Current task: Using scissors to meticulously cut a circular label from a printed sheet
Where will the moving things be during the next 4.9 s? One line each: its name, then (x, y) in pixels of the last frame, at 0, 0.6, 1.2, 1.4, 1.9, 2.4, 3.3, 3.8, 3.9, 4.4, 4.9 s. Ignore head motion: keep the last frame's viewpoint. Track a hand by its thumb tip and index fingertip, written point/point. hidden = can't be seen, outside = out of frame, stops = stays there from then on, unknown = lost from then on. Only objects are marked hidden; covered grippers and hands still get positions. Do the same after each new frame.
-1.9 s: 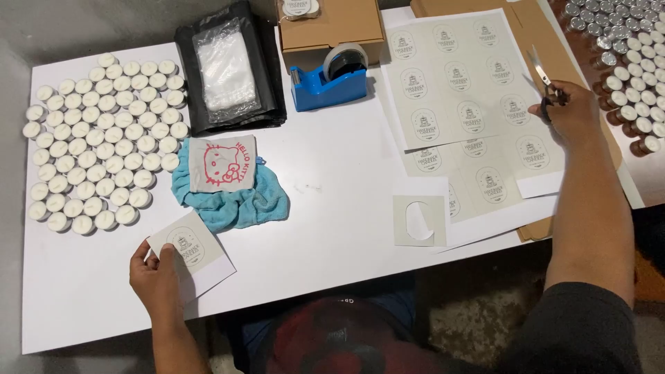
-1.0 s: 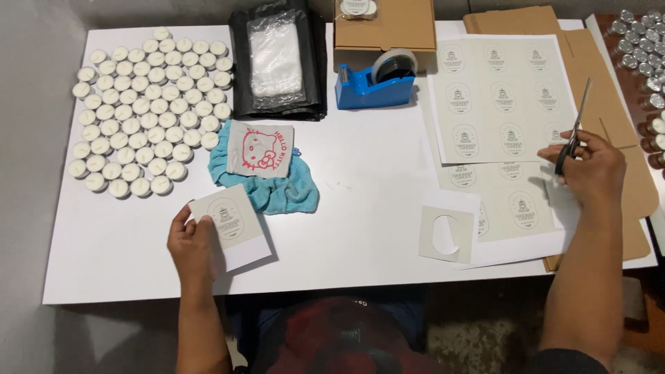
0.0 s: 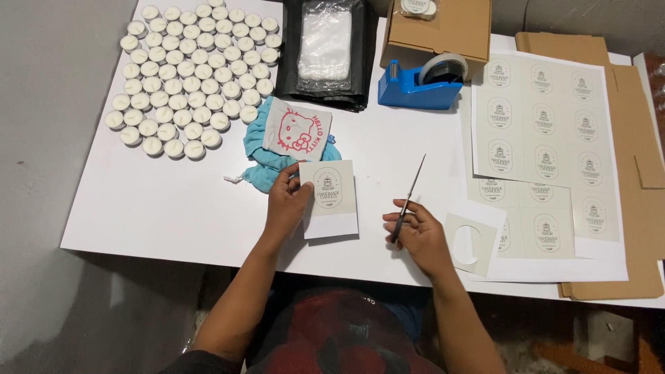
single printed label card: (329, 198) (340, 191) (350, 195) (350, 195) (358, 219) (346, 184) (340, 161) (347, 161) (347, 161) (351, 143) (357, 119)
black-handled scissors: (406, 204) (394, 187) (407, 159) (405, 159) (383, 160) (402, 171) (376, 228) (369, 225) (369, 224) (370, 202) (378, 176)
left hand: (311, 186)/(304, 162) (324, 192)/(310, 166) (338, 213)/(327, 183) (337, 205)/(330, 185) (338, 218)/(339, 197) (337, 200)/(337, 189) (339, 181)/(304, 147) (341, 184)/(309, 144) (343, 186)/(310, 145) (345, 165)/(320, 132) (352, 143)/(332, 113)
right hand: (387, 227)/(396, 201) (371, 206)/(388, 182) (386, 179)/(405, 153) (385, 182)/(404, 153) (380, 186)/(391, 156) (391, 186)/(400, 167) (372, 247)/(370, 233) (366, 248)/(363, 236) (366, 247)/(362, 234) (366, 224)/(364, 214) (374, 196)/(371, 186)

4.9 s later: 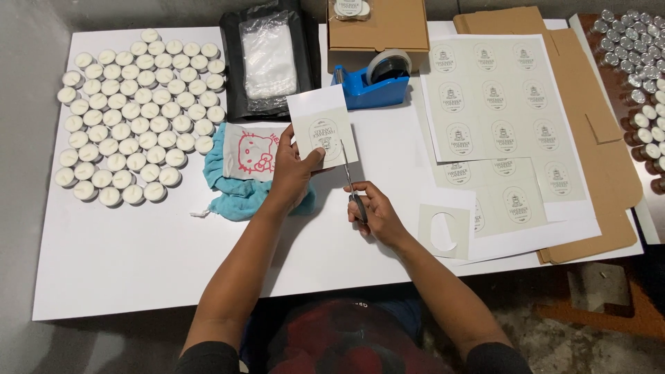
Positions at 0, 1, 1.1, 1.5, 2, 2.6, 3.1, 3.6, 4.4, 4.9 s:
left hand: (321, 153)/(298, 125) (326, 155)/(301, 121) (327, 156)/(302, 122) (328, 156)/(304, 122) (326, 154)/(302, 122) (325, 154)/(301, 122) (325, 154)/(302, 123) (326, 154)/(302, 122) (326, 153)/(301, 121) (333, 159)/(309, 124)

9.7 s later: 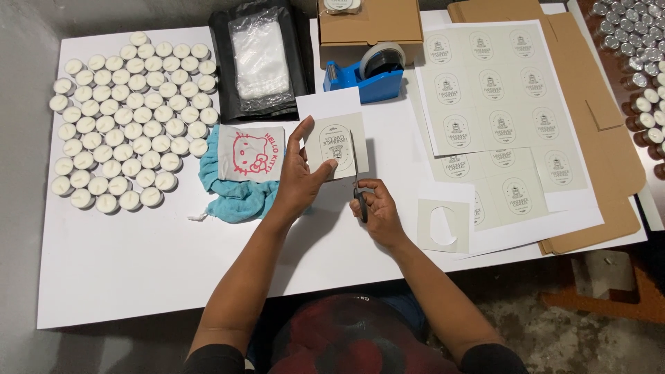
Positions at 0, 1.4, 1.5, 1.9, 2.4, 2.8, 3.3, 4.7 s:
single printed label card: (332, 133) (331, 134) (331, 133) (331, 133) (334, 138) (340, 145) (344, 148) (343, 149)
left hand: (330, 162)/(300, 115) (325, 162)/(301, 119) (325, 163)/(301, 119) (323, 162)/(301, 120) (330, 168)/(309, 124) (335, 175)/(316, 127) (338, 177)/(321, 129) (336, 177)/(322, 126)
right hand: (351, 201)/(355, 187) (350, 199)/(355, 187) (350, 200)/(355, 187) (350, 200)/(354, 188) (354, 202)/(359, 187) (355, 201)/(366, 179) (359, 200)/(369, 178) (357, 200)/(366, 183)

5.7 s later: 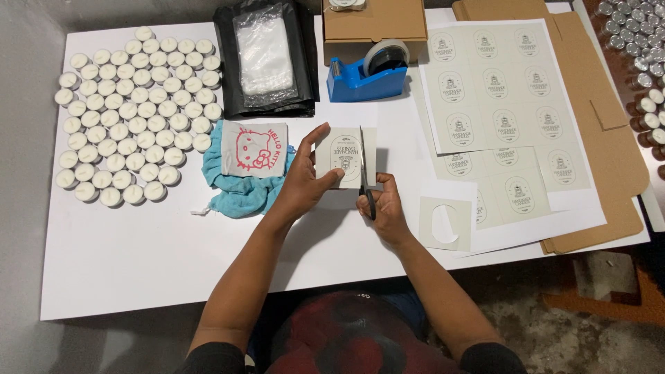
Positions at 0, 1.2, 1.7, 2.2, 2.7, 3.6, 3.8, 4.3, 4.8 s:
left hand: (339, 173)/(324, 124) (335, 179)/(325, 131) (330, 177)/(321, 129) (330, 172)/(302, 118) (340, 162)/(333, 156) (342, 165)/(322, 145) (341, 165)/(322, 144) (341, 166)/(321, 144) (338, 165)/(317, 140)
right hand: (358, 197)/(369, 181) (361, 201)/(374, 189) (360, 200)/(373, 189) (358, 199)/(371, 190) (358, 194)/(372, 187) (362, 195)/(378, 183) stops

